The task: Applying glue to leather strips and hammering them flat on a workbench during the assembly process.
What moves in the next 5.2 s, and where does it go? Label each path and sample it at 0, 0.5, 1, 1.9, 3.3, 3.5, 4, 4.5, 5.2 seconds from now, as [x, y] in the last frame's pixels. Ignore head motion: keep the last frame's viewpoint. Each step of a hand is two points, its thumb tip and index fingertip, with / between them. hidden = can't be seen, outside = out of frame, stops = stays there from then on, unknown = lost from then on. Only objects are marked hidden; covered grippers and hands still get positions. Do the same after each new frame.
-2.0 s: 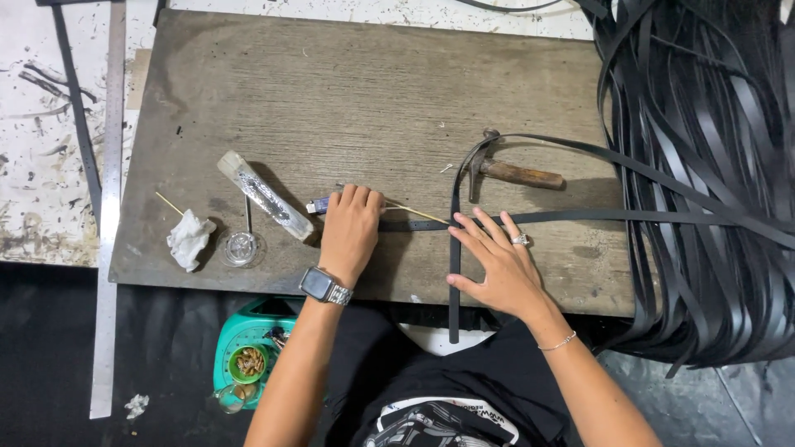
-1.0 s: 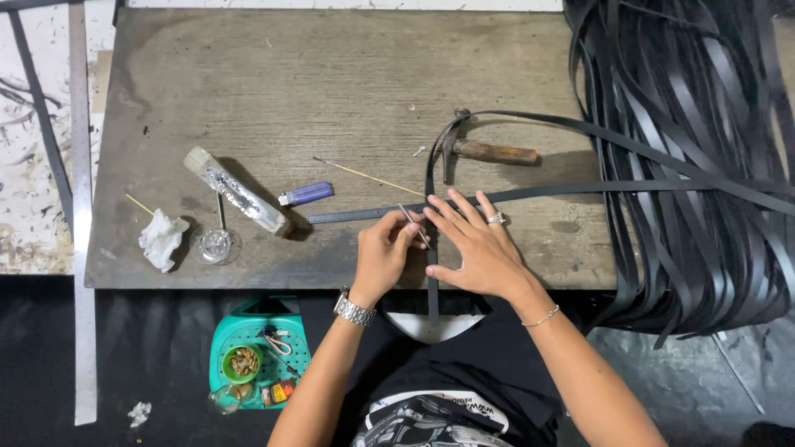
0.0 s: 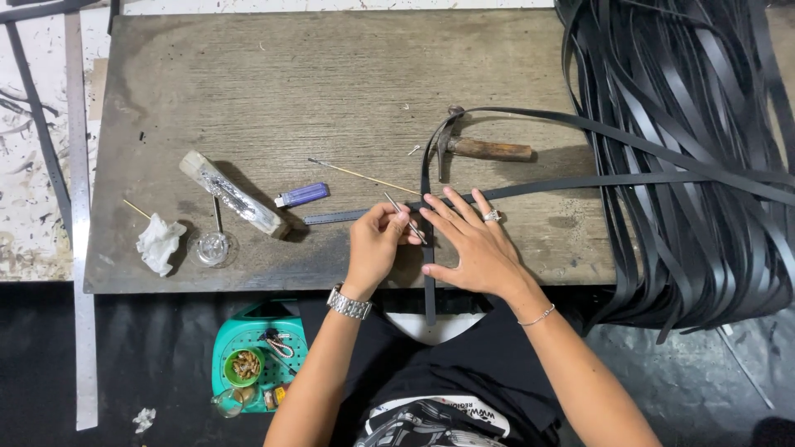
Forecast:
wooden-handled hammer: [477, 149] [477, 149] [477, 149] [483, 150] [497, 241] [487, 236] [509, 165] stops
thin metal hole punch: [404, 216] [414, 224] [416, 224] [434, 241] [437, 240] [436, 243] [433, 237] [415, 225] [423, 227]
left hand: [402, 212]/[407, 211] [414, 222]/[417, 218] [417, 225]/[420, 222] [436, 246]/[438, 242] [436, 247]/[438, 240] [434, 248]/[441, 241] [436, 243]/[436, 237] [426, 231]/[424, 231] [431, 233]/[427, 232]
right hand: [422, 270]/[422, 212] [420, 270]/[421, 210] [420, 269]/[421, 212] [483, 164]/[485, 142] [498, 272]/[504, 247] [491, 257]/[488, 236] [471, 208]/[463, 180] [424, 272]/[425, 223] [423, 272]/[427, 225]

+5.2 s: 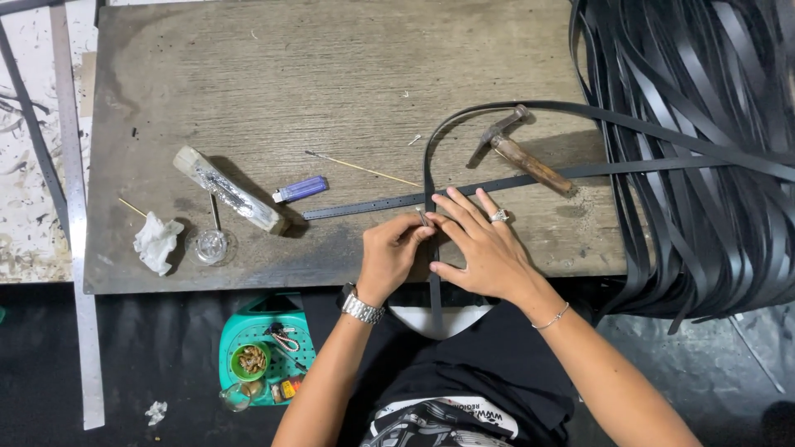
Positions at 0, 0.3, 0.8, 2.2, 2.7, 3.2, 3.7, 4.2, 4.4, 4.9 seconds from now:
wooden-handled hammer: [518, 155] [518, 155] [508, 173] [510, 159] [510, 159] [510, 159] [510, 159] [509, 178] [502, 228] [489, 240]
thin metal hole punch: [425, 220] [437, 228] [440, 229] [435, 226] [417, 210] [422, 211] [433, 221] [438, 225] stops
right hand: [426, 266]/[429, 217] [472, 197]/[481, 165] [504, 198]/[515, 176] [435, 243]/[429, 210] [429, 261]/[435, 220] [430, 262]/[437, 221] [469, 224]/[467, 190] [504, 203]/[512, 201] [497, 252]/[506, 249] [492, 260]/[499, 266]

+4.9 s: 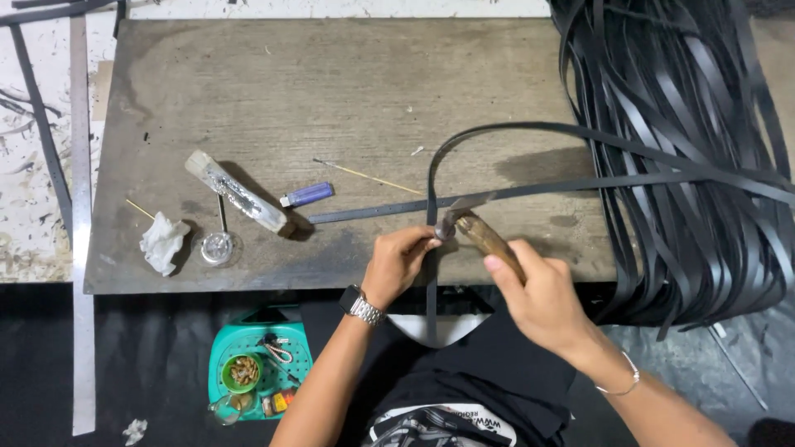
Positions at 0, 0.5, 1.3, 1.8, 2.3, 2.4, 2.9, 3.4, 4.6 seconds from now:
wooden-handled hammer: [489, 241] [504, 180] [504, 187] [504, 187] [504, 187] [504, 187] [511, 183] [488, 242] [505, 177]
thin metal hole punch: [439, 235] [437, 231] [404, 217] [418, 218] [424, 221] [427, 223] [432, 231] [434, 235] [412, 217]
left hand: [438, 239]/[440, 234] [437, 236]/[437, 229] [416, 223]/[417, 218] [427, 227]/[428, 223] [431, 231]/[429, 226] [434, 232]/[434, 228] [430, 238]/[435, 232] [426, 240]/[435, 239] [421, 225]/[423, 226]
right hand: [492, 262]/[497, 269] [504, 197]/[519, 183] [422, 271]/[424, 218] [421, 272]/[427, 222] [423, 271]/[426, 223] [423, 269]/[424, 221] [508, 199]/[518, 196] [489, 271]/[496, 258] [425, 264]/[428, 219]

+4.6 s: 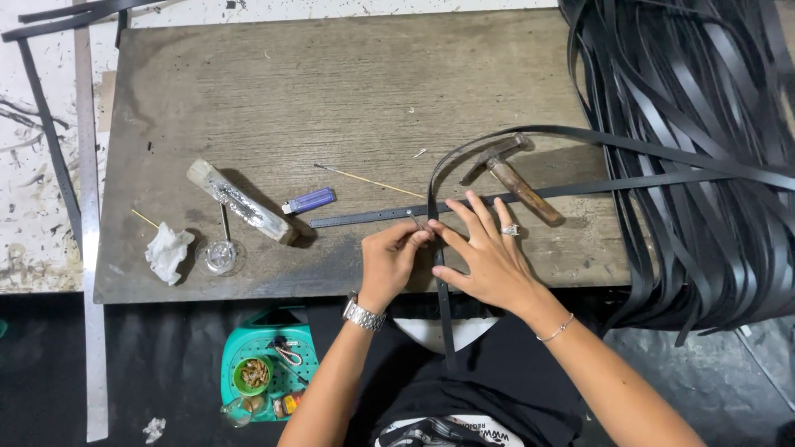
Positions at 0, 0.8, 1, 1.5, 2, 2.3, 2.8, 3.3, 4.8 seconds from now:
wooden-handled hammer: [512, 180] [512, 180] [512, 180] [516, 182] [501, 244] [494, 247] [509, 181] [515, 185] [507, 209]
thin metal hole punch: [416, 222] [425, 224] [431, 226] [436, 232] [439, 234] [440, 238] [437, 231] [415, 221] [436, 233]
right hand: [431, 271]/[433, 223] [430, 274]/[434, 228] [445, 246]/[450, 209] [520, 202]/[531, 200] [513, 273]/[518, 263] [500, 273]/[510, 265] [510, 206]/[501, 182] [431, 274]/[432, 231] [506, 232]/[510, 228]

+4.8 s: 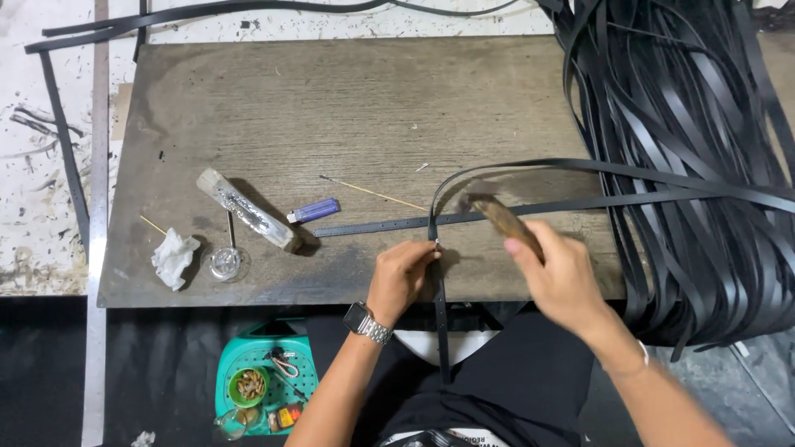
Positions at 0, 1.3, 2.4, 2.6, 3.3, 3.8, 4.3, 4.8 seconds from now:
wooden-handled hammer: [506, 221] [510, 200] [510, 200] [510, 200] [512, 203] [501, 235] [482, 257] [509, 205]
thin metal hole punch: [436, 245] [435, 241] [422, 234] [422, 234] [431, 240] [434, 242] [434, 249] [435, 242]
right hand: [504, 243]/[509, 240] [449, 253]/[441, 216] [430, 282]/[430, 236] [431, 282]/[431, 236] [510, 220]/[526, 196] [503, 260]/[504, 255] [488, 281]/[496, 271] [515, 220]/[514, 198]

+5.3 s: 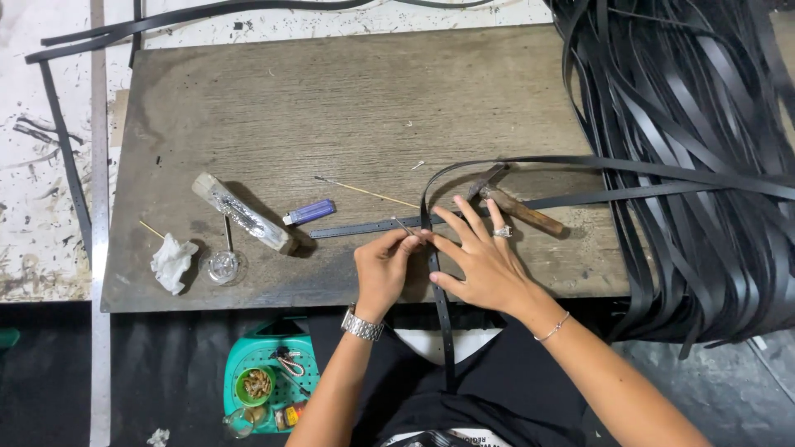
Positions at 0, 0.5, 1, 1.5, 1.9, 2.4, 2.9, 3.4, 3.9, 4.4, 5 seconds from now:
wooden-handled hammer: [508, 204] [508, 204] [508, 204] [510, 203] [487, 251] [483, 244] [503, 200] [513, 207] stops
thin metal hole punch: [406, 228] [416, 232] [420, 233] [430, 237] [433, 242] [435, 242] [431, 236] [408, 227] [415, 230] [420, 232] [430, 236]
right hand: [430, 274]/[424, 233] [431, 284]/[429, 238] [431, 282]/[432, 240] [511, 219]/[527, 205] [488, 278]/[498, 258] [486, 275]/[492, 254] [502, 222]/[504, 192] [426, 278]/[428, 236] [429, 280]/[429, 236] [430, 280]/[427, 235] [506, 220]/[512, 206]

